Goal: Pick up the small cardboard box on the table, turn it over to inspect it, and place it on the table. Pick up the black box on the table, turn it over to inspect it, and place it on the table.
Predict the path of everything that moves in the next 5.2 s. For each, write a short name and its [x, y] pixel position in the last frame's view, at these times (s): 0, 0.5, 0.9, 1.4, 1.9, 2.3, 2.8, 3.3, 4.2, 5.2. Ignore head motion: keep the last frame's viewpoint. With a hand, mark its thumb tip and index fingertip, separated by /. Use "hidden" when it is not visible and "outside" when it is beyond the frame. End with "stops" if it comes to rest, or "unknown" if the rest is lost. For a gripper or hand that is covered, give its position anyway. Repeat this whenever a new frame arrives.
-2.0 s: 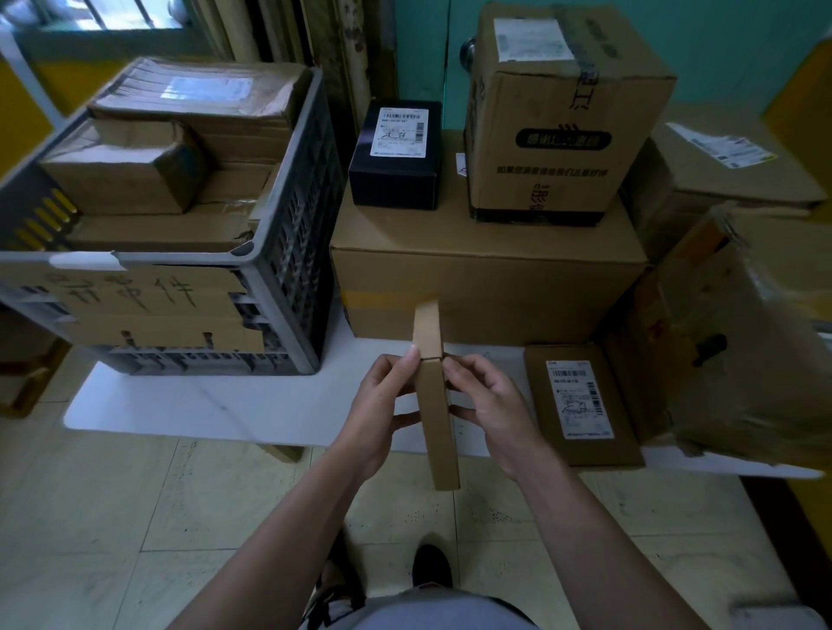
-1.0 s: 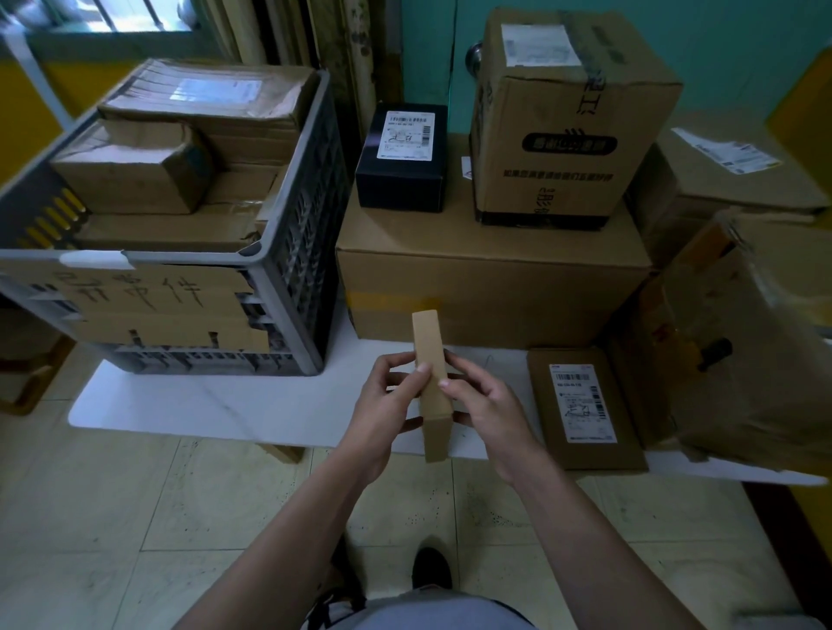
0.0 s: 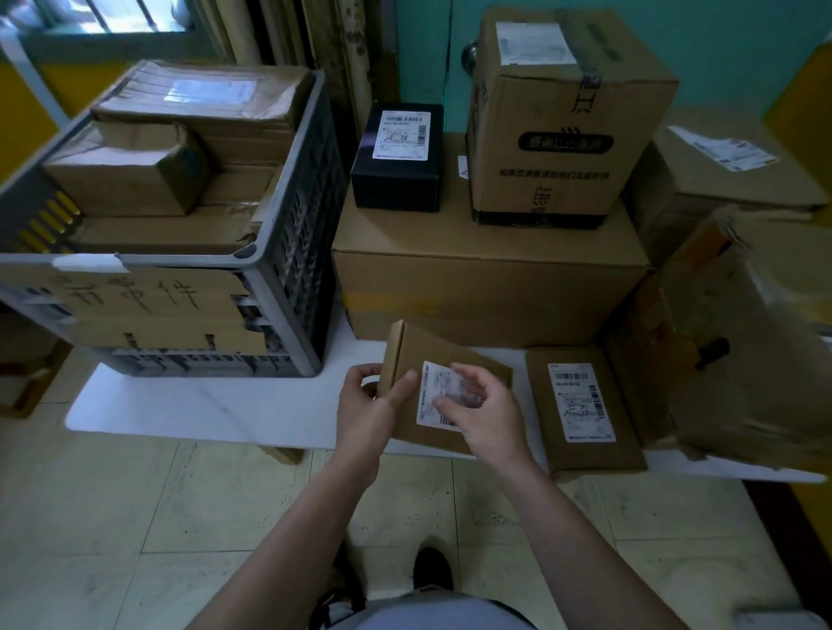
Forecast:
small flat cardboard box with white label: [442, 388] [435, 392] [436, 382] [446, 375] [459, 378] [485, 388] [554, 404] [585, 404] [592, 392] [592, 392]
left hand: [413, 369]/[390, 366] [360, 351]/[366, 355] [380, 357]/[368, 337] [382, 359]/[374, 327] [408, 356]/[387, 320] [453, 392]/[438, 365] [524, 426]/[507, 388] [552, 415]/[549, 394] [511, 334]/[514, 317] [383, 169]/[340, 129]
right hand: [434, 397]/[448, 365] [469, 382]/[513, 351] [481, 375]/[507, 342] [495, 377]/[541, 331] [502, 400]/[534, 371] [535, 424]/[556, 413] [586, 456]/[607, 446] [596, 463]/[611, 444] [524, 393]/[516, 384] [405, 180]/[434, 146]

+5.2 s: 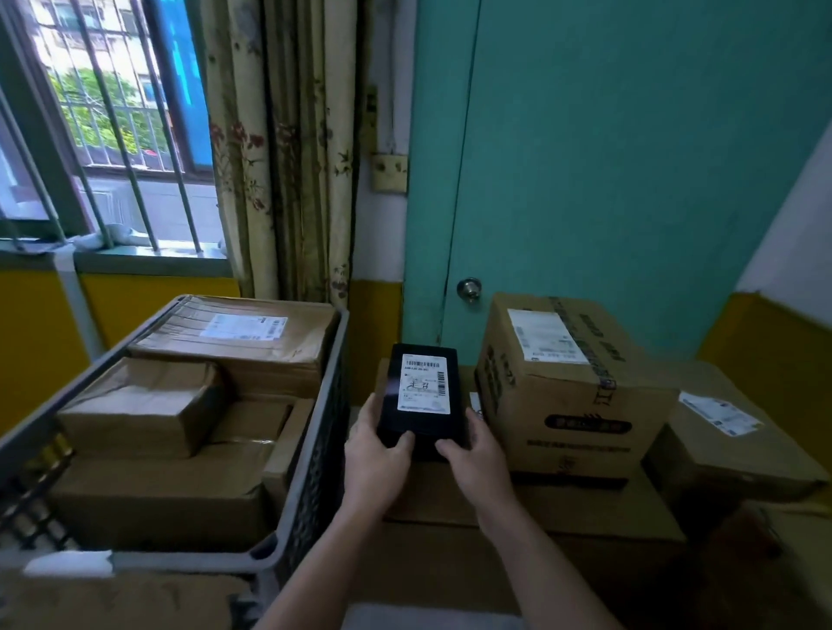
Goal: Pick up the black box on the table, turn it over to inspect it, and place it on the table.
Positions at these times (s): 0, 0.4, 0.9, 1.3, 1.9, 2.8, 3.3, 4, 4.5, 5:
black box with white label: [422, 396] [423, 397] [425, 420] [428, 498] outside outside outside outside outside outside
left hand: [412, 432]/[372, 388] [415, 427]/[375, 389] [410, 445]/[386, 429] [406, 545]/[380, 505] outside outside outside outside outside outside
right hand: [434, 443]/[458, 404] [428, 439]/[447, 408] [435, 472]/[448, 434] [471, 547]/[487, 527] outside/[503, 578] outside outside outside outside outside

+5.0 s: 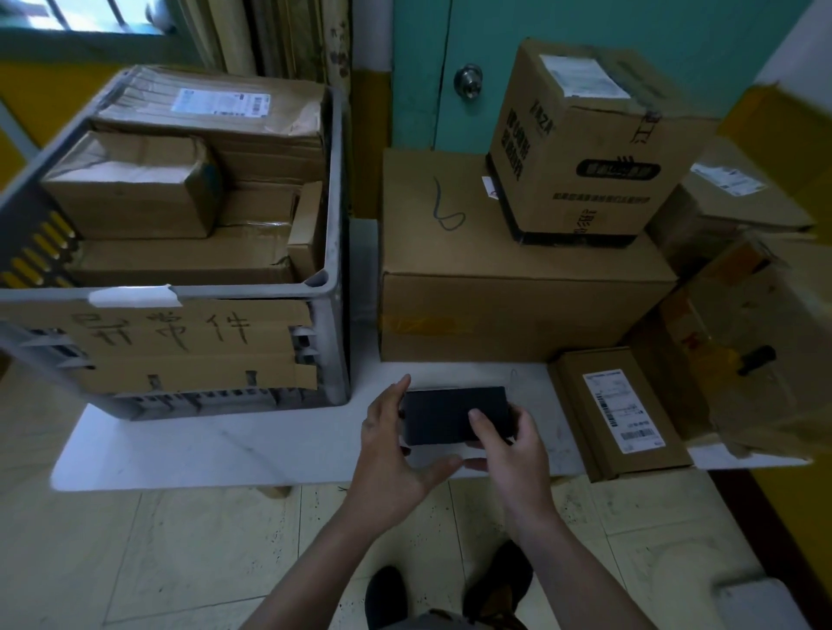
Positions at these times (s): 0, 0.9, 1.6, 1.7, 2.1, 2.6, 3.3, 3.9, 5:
black box with white label: [454, 416] [455, 396] [450, 400] [446, 400] [445, 393] [445, 391] [454, 393] [434, 409] [450, 432]
left hand: [460, 457]/[409, 377] [464, 433]/[424, 397] [441, 396]/[430, 382] [431, 392]/[426, 384] [429, 385]/[418, 368] [433, 382]/[422, 365] [446, 382]/[427, 364] [427, 366]/[424, 381] [432, 381]/[435, 370]
right hand: [473, 410]/[489, 396] [467, 392]/[500, 369] [460, 395]/[470, 363] [456, 395]/[465, 364] [459, 385]/[460, 386] [462, 381]/[463, 383] [475, 379]/[468, 372] [461, 375]/[451, 398] [474, 391]/[456, 406]

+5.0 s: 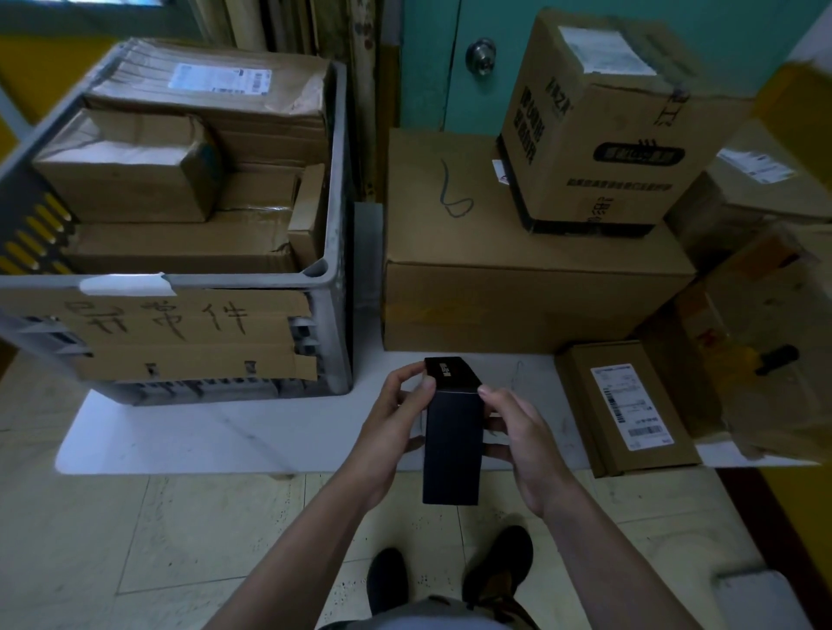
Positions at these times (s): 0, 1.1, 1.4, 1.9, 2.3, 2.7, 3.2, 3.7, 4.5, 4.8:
black box with white label: [452, 429] [449, 440] [448, 437] [446, 429] [449, 414] [447, 410] [447, 410] [450, 411] [452, 416] [445, 401]
left hand: [435, 377]/[438, 364] [447, 387]/[421, 371] [452, 408]/[439, 378] [440, 409]/[431, 367] [436, 381]/[435, 382] [432, 371]/[427, 391] [435, 370]/[429, 371] [445, 371]/[436, 370] [454, 382]/[437, 361] [459, 407]/[436, 351]
right hand: [478, 387]/[459, 401] [474, 384]/[458, 386] [459, 411]/[459, 385] [455, 429]/[455, 380] [465, 395]/[458, 382] [477, 382]/[461, 386] [475, 377]/[464, 392] [474, 378]/[466, 392] [475, 381]/[464, 379] [466, 393]/[466, 370]

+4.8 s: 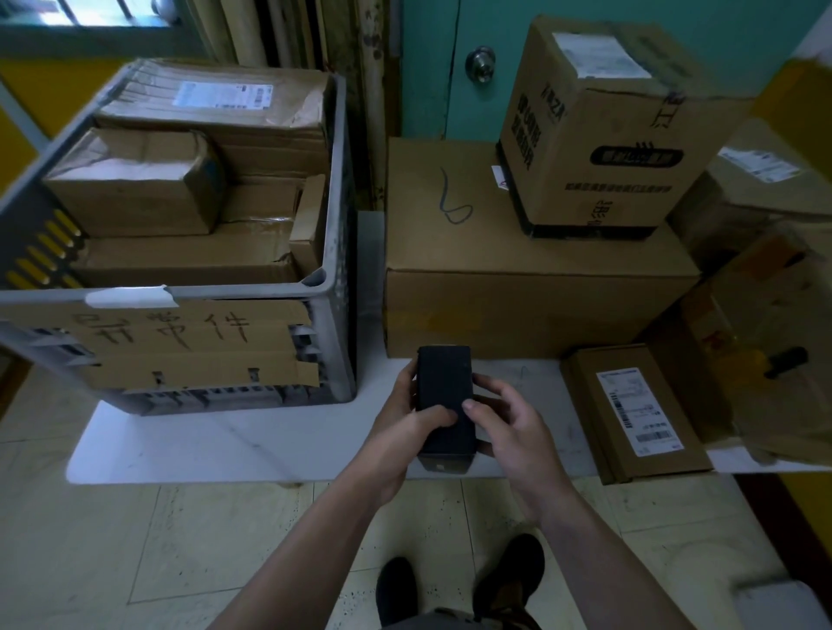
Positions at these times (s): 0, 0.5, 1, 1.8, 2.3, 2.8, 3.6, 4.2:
black box with white label: [446, 408] [454, 420] [455, 422] [446, 429] [447, 426] [449, 412] [458, 423] [453, 427]
left hand: [459, 413]/[436, 357] [435, 370]/[434, 370] [435, 377]/[437, 377] [435, 403]/[432, 374] [451, 427]/[437, 379] [444, 371]/[437, 378] [444, 383]/[442, 383] [484, 414]/[420, 356]
right hand: [467, 399]/[466, 376] [476, 385]/[475, 383] [478, 384]/[475, 393] [463, 409]/[465, 399] [469, 437]/[463, 383] [460, 396]/[466, 384] [494, 396]/[478, 391] [511, 398]/[476, 395]

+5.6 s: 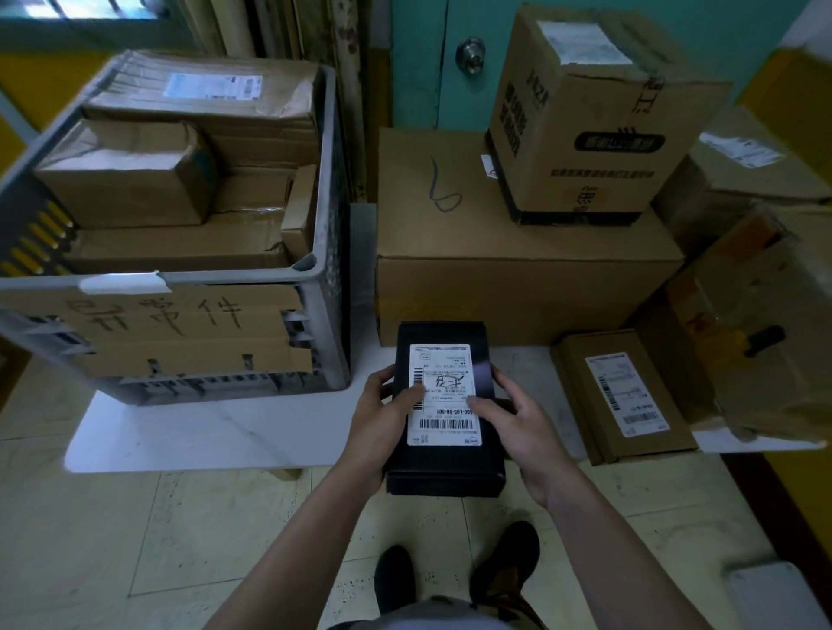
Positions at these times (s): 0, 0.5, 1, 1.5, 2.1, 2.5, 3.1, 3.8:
black box with white label: [443, 407] [467, 404] [457, 396] [458, 389] [455, 395] [453, 401] [454, 386] [450, 401]
left hand: [421, 386]/[406, 366] [467, 438]/[432, 369] [446, 410]/[425, 380] [451, 444]/[422, 380] [452, 424]/[422, 371] [431, 386]/[418, 363] [436, 405]/[410, 349] [438, 396]/[419, 350]
right hand: [467, 396]/[481, 363] [502, 391]/[492, 375] [480, 432]/[478, 374] [486, 444]/[486, 369] [480, 436]/[478, 370] [481, 395]/[483, 368] [470, 415]/[490, 361] [477, 381]/[477, 367]

